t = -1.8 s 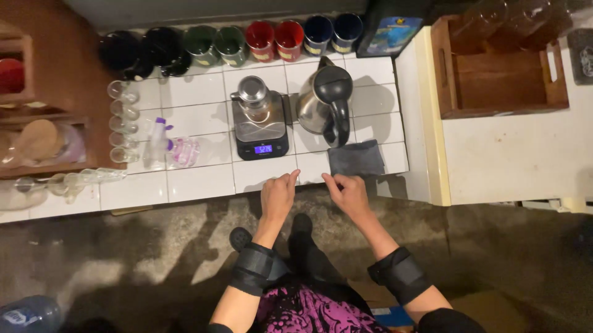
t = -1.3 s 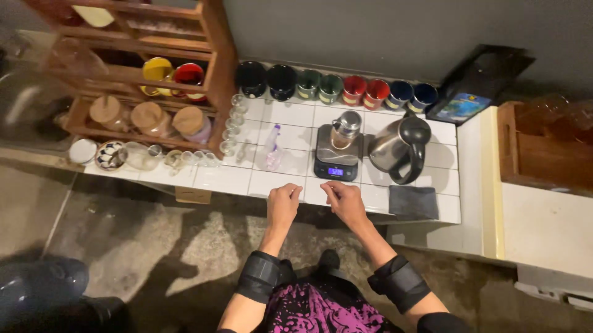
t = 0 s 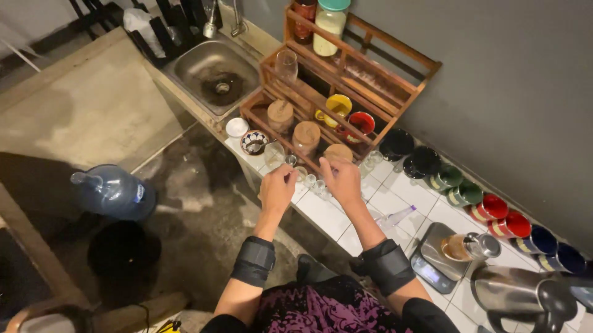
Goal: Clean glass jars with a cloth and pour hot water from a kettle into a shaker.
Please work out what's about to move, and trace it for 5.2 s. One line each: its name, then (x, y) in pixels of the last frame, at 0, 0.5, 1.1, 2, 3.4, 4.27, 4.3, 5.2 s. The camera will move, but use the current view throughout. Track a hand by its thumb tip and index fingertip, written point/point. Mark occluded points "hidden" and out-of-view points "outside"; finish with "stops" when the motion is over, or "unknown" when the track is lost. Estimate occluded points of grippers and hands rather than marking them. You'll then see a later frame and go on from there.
glass jar of pale powder with teal lid: (329, 26) (329, 26) (329, 26) (335, 26) (406, 150) (474, 308) (476, 313) outside
left hand: (297, 171)/(292, 173) (301, 91)/(284, 74) (325, 26)/outside (334, 26)/outside (393, 146)/(392, 93) (489, 321)/(521, 278) (496, 323)/(526, 283) outside
right hand: (321, 162)/(326, 169) (324, 103)/(330, 100) (336, 80)/(343, 77) (342, 91)/(349, 89) (371, 160)/(442, 139) (466, 314)/outside (470, 318)/outside outside

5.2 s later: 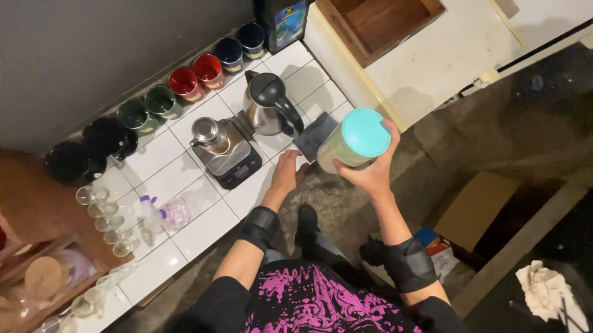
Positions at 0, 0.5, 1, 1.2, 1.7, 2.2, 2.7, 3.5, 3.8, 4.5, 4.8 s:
glass jar of pale powder with teal lid: (354, 142) (389, 117) (383, 111) (371, 112) (303, 149) (224, 214) (154, 252) (162, 247) (177, 246) (196, 251) (188, 236)
gray cloth: (315, 136) (328, 128) (333, 130) (320, 124) (268, 156) (171, 256) (104, 325) (125, 277) (125, 253) (175, 261) (177, 263)
left hand: (307, 166)/(302, 155) (321, 145)/(312, 125) (328, 144)/(322, 131) (318, 138)/(314, 125) (284, 174)/(262, 130) (188, 262)/(163, 225) (123, 326)/(92, 291) (119, 281)/(135, 232) (86, 267)/(133, 219) (143, 241)/(177, 208) (147, 250)/(182, 223)
right hand: (336, 163)/(384, 122) (372, 136)/(418, 94) (370, 132)/(412, 83) (361, 132)/(401, 75) (294, 169)/(329, 97) (210, 242)/(242, 155) (139, 281)/(180, 188) (155, 280)/(154, 199) (169, 278)/(171, 209) (210, 288)/(195, 191) (190, 299)/(186, 192)

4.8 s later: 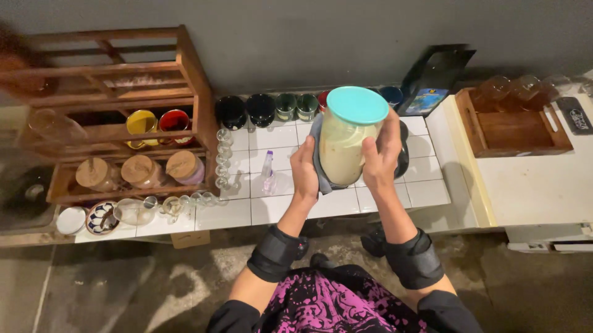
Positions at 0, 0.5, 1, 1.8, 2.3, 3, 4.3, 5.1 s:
glass jar of pale powder with teal lid: (350, 134) (344, 135) (347, 139) (340, 132) (339, 129) (337, 118) (339, 123) (331, 130)
gray cloth: (317, 157) (317, 125) (311, 166) (310, 145) (306, 127) (310, 151) (307, 154) (292, 148)
left hand: (309, 137)/(329, 140) (308, 117)/(321, 114) (310, 128)/(331, 134) (294, 120)/(314, 133) (305, 135)/(303, 114) (296, 127)/(313, 124) (294, 132)/(312, 132) (277, 135)/(299, 132)
right hand: (364, 141)/(379, 101) (334, 148)/(359, 112) (357, 153)/(361, 112) (334, 144)/(355, 106) (332, 137)/(349, 107) (363, 119)/(356, 92) (357, 134)/(354, 100) (327, 152)/(345, 117)

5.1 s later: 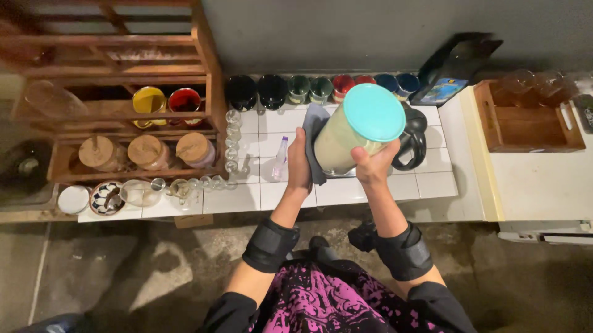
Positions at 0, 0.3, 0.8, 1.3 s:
glass jar of pale powder with teal lid: (358, 128) (344, 135) (303, 148) (304, 145)
gray cloth: (313, 143) (305, 164) (271, 176) (261, 174)
left hand: (300, 130)/(321, 127) (288, 139)/(316, 135) (266, 158)/(273, 163) (270, 183)/(250, 169)
right hand: (354, 151)/(372, 115) (336, 158)/(367, 129) (290, 170)/(314, 139) (294, 162)/(315, 135)

